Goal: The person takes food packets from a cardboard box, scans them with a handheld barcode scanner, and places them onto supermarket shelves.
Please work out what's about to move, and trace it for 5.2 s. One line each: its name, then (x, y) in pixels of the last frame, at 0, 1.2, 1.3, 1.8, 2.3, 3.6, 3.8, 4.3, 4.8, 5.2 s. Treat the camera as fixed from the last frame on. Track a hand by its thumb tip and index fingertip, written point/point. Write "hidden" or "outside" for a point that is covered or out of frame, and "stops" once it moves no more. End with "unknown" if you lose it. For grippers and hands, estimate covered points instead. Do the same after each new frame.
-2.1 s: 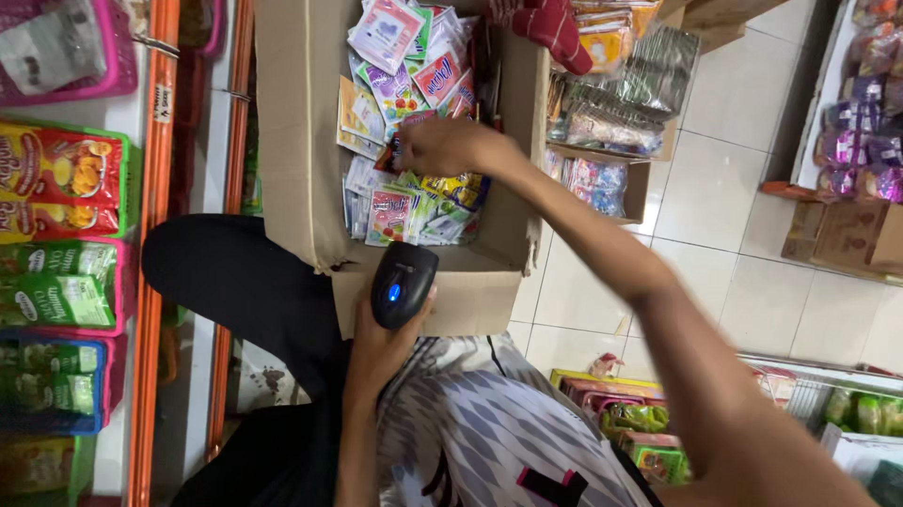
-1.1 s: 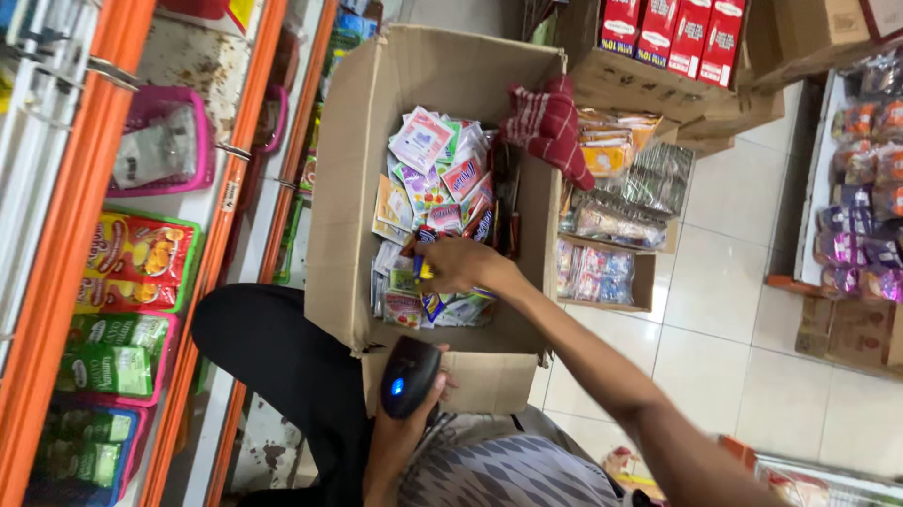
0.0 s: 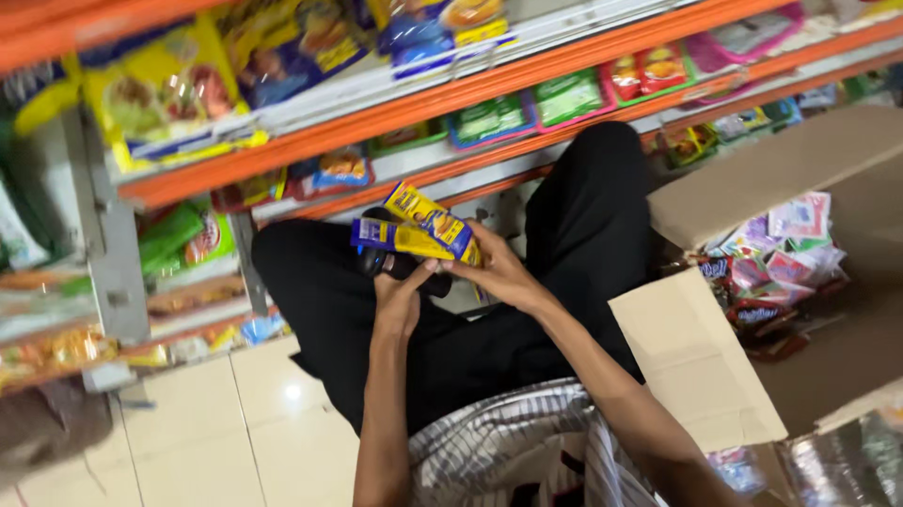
black handheld barcode scanner: (384, 253) (372, 247) (374, 246) (419, 252) (478, 273) (447, 251) (448, 251) (493, 268) (491, 264) (483, 256)
yellow and blue Blue Band sachet strip: (423, 230) (514, 213) (498, 216) (568, 189) (543, 181) (500, 215) (534, 186) (542, 191) (538, 192) (530, 208)
left hand: (433, 265)/(415, 238) (419, 244)/(405, 231) (422, 242)/(405, 232) (454, 255)/(441, 259) (505, 294)/(483, 297) (494, 258)/(479, 265) (485, 250)/(475, 251) (507, 282)/(496, 270) (506, 274)/(496, 253) (510, 270)/(490, 256)
right hand: (443, 269)/(443, 241) (591, 177)/(547, 181) (599, 179)/(541, 184) (601, 174)/(544, 195) (549, 182)/(484, 180) (501, 222)/(492, 222) (541, 189)/(519, 184) (552, 179)/(536, 181) (552, 181)/(534, 179) (544, 187)/(521, 192)

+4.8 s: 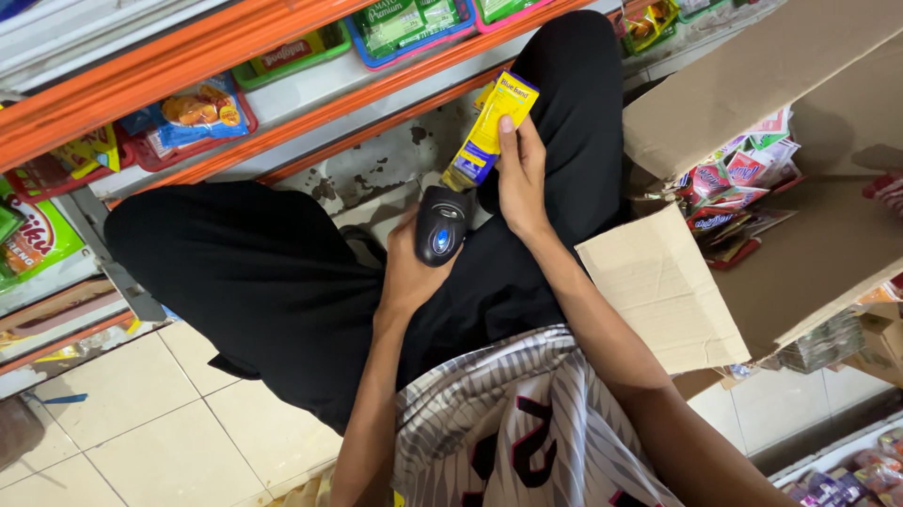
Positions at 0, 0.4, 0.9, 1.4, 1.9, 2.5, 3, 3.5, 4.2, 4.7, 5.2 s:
black handheld barcode scanner: (442, 225) (433, 215) (425, 225) (374, 207) (433, 219) (437, 220) (415, 216) (396, 216) (436, 220) (374, 206) (407, 224)
yellow and blue Blue Band sachet strip: (490, 132) (482, 154) (471, 176) (429, 183) (471, 126) (482, 127) (479, 143) (442, 190) (478, 135) (478, 205) (476, 157)
left hand: (460, 236)/(447, 212) (464, 229)/(440, 214) (465, 237)/(448, 234) (420, 205)/(412, 194) (462, 232)/(444, 231) (461, 232)/(442, 231) (459, 227)/(431, 227) (448, 221)/(434, 222) (456, 234)/(442, 228) (417, 206)/(394, 204) (448, 227)/(436, 227)
right hand: (506, 117)/(485, 115) (498, 124)/(470, 132) (468, 158)/(441, 152) (428, 198)/(413, 180) (474, 131)/(467, 108) (486, 131)/(480, 106) (500, 125)/(479, 116) (447, 179)/(429, 158) (493, 125)/(487, 96) (478, 145)/(456, 157) (535, 145)/(484, 116)

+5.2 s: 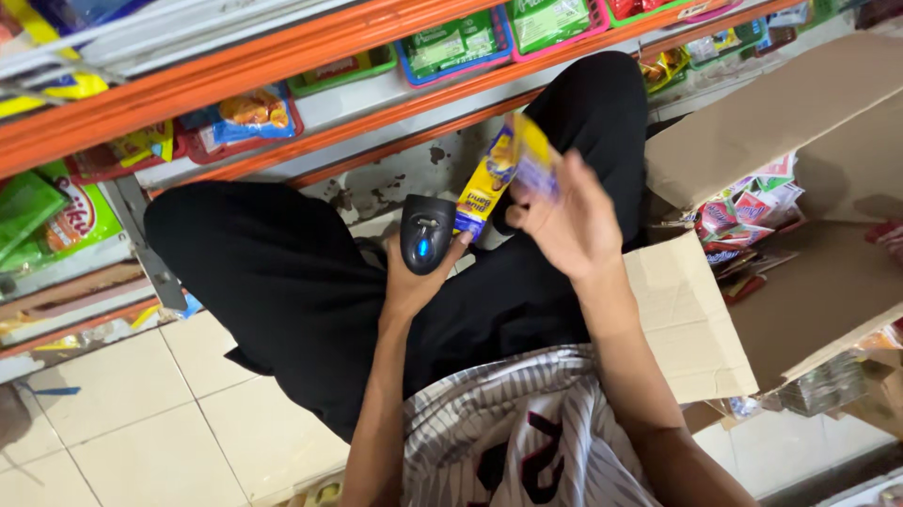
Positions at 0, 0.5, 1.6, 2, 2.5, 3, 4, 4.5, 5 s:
black handheld barcode scanner: (426, 232) (410, 235) (366, 217) (319, 211) (290, 258) (283, 338) (331, 120) (520, 219) (506, 95)
yellow and blue Blue Band sachet strip: (501, 172) (455, 218) (435, 199) (417, 181) (429, 219) (462, 303) (534, 195) (610, 174) (657, 74)
left hand: (466, 238)/(455, 237) (461, 228)/(443, 241) (433, 205)/(424, 209) (409, 190)/(367, 207) (407, 228)/(351, 245) (427, 300)/(359, 318) (477, 154)/(414, 150) (591, 217)/(569, 132) (613, 88)/(587, 43)
right hand: (562, 163)/(512, 133) (476, 211)/(468, 179) (480, 222)/(484, 213) (517, 403)/(527, 371) (524, 466)/(543, 407) outside/(625, 438) (552, 249)/(567, 233) (591, 183)/(592, 151) (627, 135)/(727, 10)

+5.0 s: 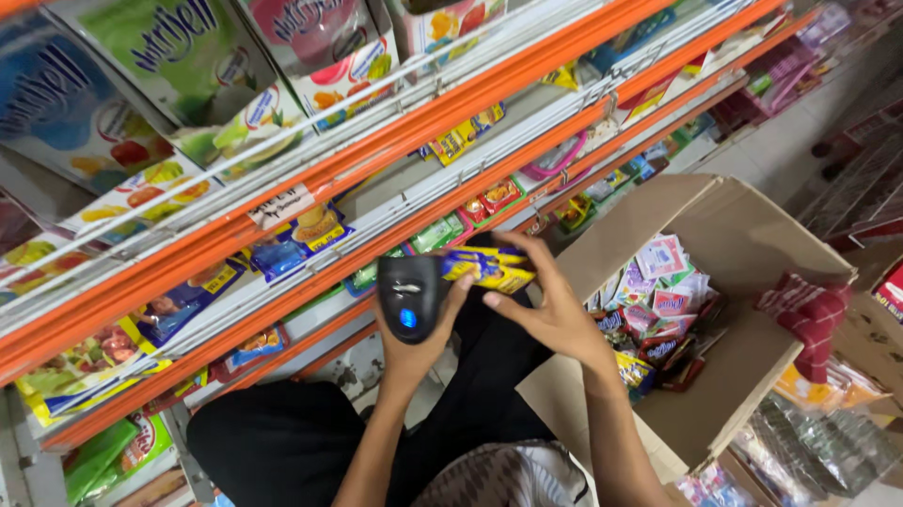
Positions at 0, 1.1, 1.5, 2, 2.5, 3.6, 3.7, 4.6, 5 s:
black handheld barcode scanner: (411, 296) (450, 233) (446, 225) (569, 309) (587, 366) (593, 361) (593, 360) (363, 372) (320, 367)
yellow and blue Blue Band sachet strip: (487, 268) (468, 141) (458, 144) (488, 129) stops
yellow and blue Blue Band sachet strip: (634, 372) (634, 372) (634, 372) (634, 372) (634, 372) (634, 372) (625, 324) (419, 346) (362, 355)
left hand: (468, 279)/(448, 259) (451, 257)/(440, 195) (452, 241)/(455, 212) (566, 316)/(577, 284) (572, 357)/(584, 339) (578, 356)/(593, 335) (590, 362)/(599, 341) (418, 375)/(399, 346) (357, 365)/(347, 352)
right hand: (489, 298)/(509, 232) (459, 145)/(454, 107) (461, 156)/(468, 104) (662, 233)/(647, 223) (603, 326)/(606, 322) (626, 363)/(628, 350) (642, 349)/(643, 332) (428, 386)/(414, 349) (376, 365)/(372, 332)

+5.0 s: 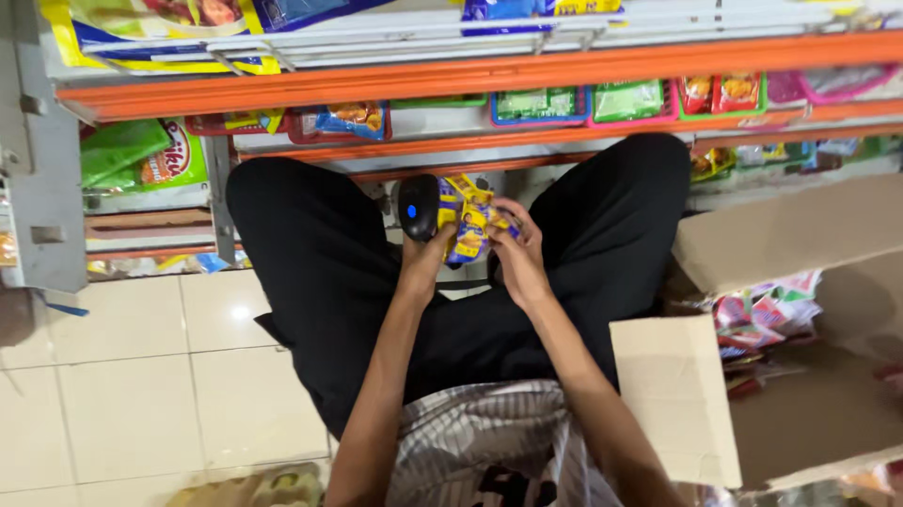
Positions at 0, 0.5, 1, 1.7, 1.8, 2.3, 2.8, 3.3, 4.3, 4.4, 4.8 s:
black handheld barcode scanner: (418, 207) (432, 210) (440, 210) (474, 238) (468, 237) (474, 237) (472, 234) (466, 225) (483, 275) (485, 273) (487, 266)
yellow and blue Blue Band sachet strip: (471, 218) (493, 217) (506, 219) (528, 194) (524, 189) (502, 191) (504, 193) (521, 210) (533, 214) (534, 208) (548, 194)
left hand: (454, 225)/(446, 207) (479, 234)/(477, 215) (479, 218)/(466, 214) (507, 249)/(491, 237) (499, 242)/(483, 226) (504, 250)/(490, 250) (504, 247)/(491, 248) (499, 245)/(483, 244) (507, 293)/(492, 294) (508, 289)/(490, 293) (511, 282)/(490, 287)
right hand: (482, 236)/(492, 201) (506, 228)/(525, 209) (534, 236)/(548, 225) (531, 188)/(523, 180) (530, 188)/(520, 184) (506, 198)/(500, 198) (508, 197)/(499, 195) (542, 186)/(521, 185) (537, 222)/(517, 230) (539, 215)/(518, 224) (548, 203)/(525, 214)

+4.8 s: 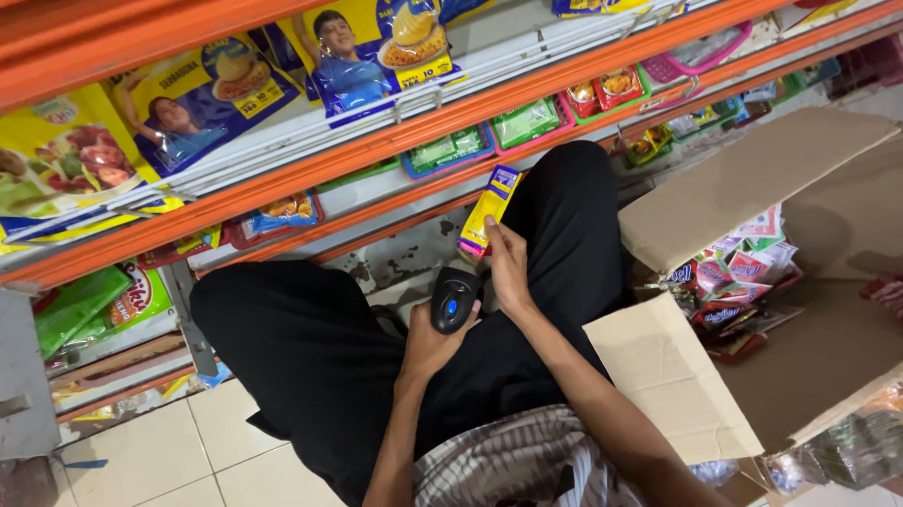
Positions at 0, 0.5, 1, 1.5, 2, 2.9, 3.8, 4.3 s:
black handheld barcode scanner: (453, 299) (443, 301) (393, 280) (445, 287) (461, 292) (419, 279) (387, 272) (373, 279)
yellow and blue Blue Band sachet strip: (488, 213) (486, 219) (446, 252) (484, 217) (484, 222) (468, 245) (456, 248) (439, 264)
left hand: (478, 307)/(462, 317) (471, 293)/(452, 285) (449, 280)/(438, 271) (469, 294)/(449, 302) (484, 305)/(467, 305) (458, 294)/(444, 295) (411, 277)/(418, 273) (416, 278)/(403, 255)
right hand: (490, 221)/(475, 237) (492, 223)/(472, 236) (458, 245)/(444, 240) (488, 216)/(480, 209) (496, 207)/(485, 201) (469, 240)/(468, 213) (454, 238)/(444, 220) (440, 257)/(430, 242)

